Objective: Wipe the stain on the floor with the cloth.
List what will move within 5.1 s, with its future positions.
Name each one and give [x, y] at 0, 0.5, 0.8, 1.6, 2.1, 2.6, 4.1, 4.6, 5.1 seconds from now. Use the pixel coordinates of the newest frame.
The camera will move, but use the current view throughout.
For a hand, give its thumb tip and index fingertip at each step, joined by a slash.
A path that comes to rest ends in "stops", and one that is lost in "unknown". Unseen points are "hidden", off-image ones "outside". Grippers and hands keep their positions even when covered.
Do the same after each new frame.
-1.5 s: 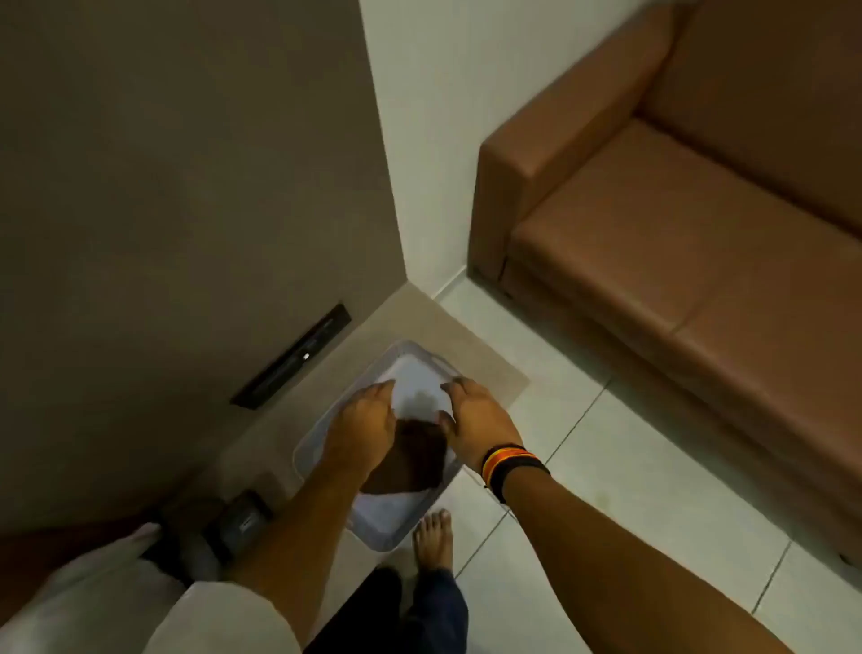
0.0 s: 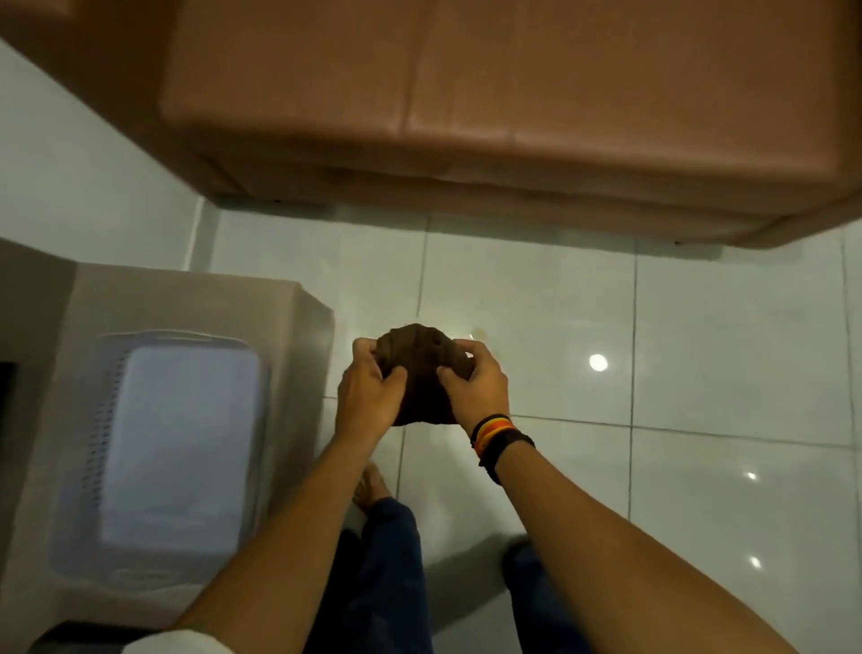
dark brown cloth: [423, 372] [498, 391] [498, 384] [470, 348] [478, 321] [488, 316] [484, 333] [510, 365] [475, 410]
left hand: [400, 367]/[386, 351] [490, 406]/[471, 390] [459, 399]/[436, 346] [450, 388]/[424, 326] [450, 388]/[423, 326] [449, 387]/[421, 326] [448, 391]/[425, 326] [447, 393]/[425, 327] [464, 395]/[453, 372]
right hand: [444, 369]/[448, 348] [517, 387]/[528, 360] [491, 379]/[522, 376] [448, 350]/[460, 325] [460, 322]/[475, 298] [470, 320]/[482, 295] [466, 329]/[481, 307] [494, 358]/[516, 341] [483, 416]/[507, 404]

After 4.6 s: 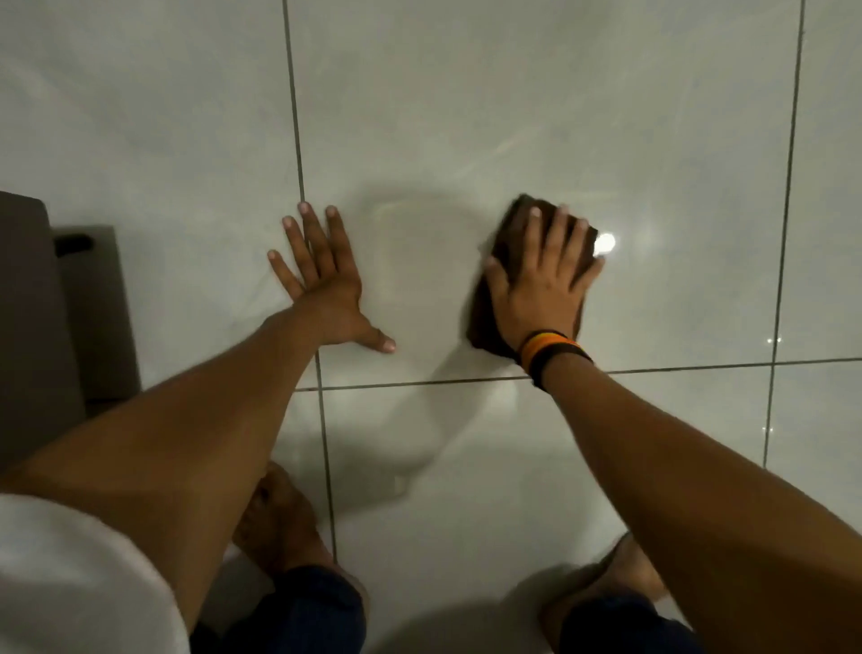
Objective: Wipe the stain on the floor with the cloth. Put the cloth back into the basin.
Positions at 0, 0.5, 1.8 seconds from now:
dark brown cloth: [531, 278] [461, 391] hidden
left hand: [399, 355]/[328, 214] [433, 361]/[406, 310] unknown
right hand: [492, 265]/[536, 220] [483, 395]/[529, 360] unknown

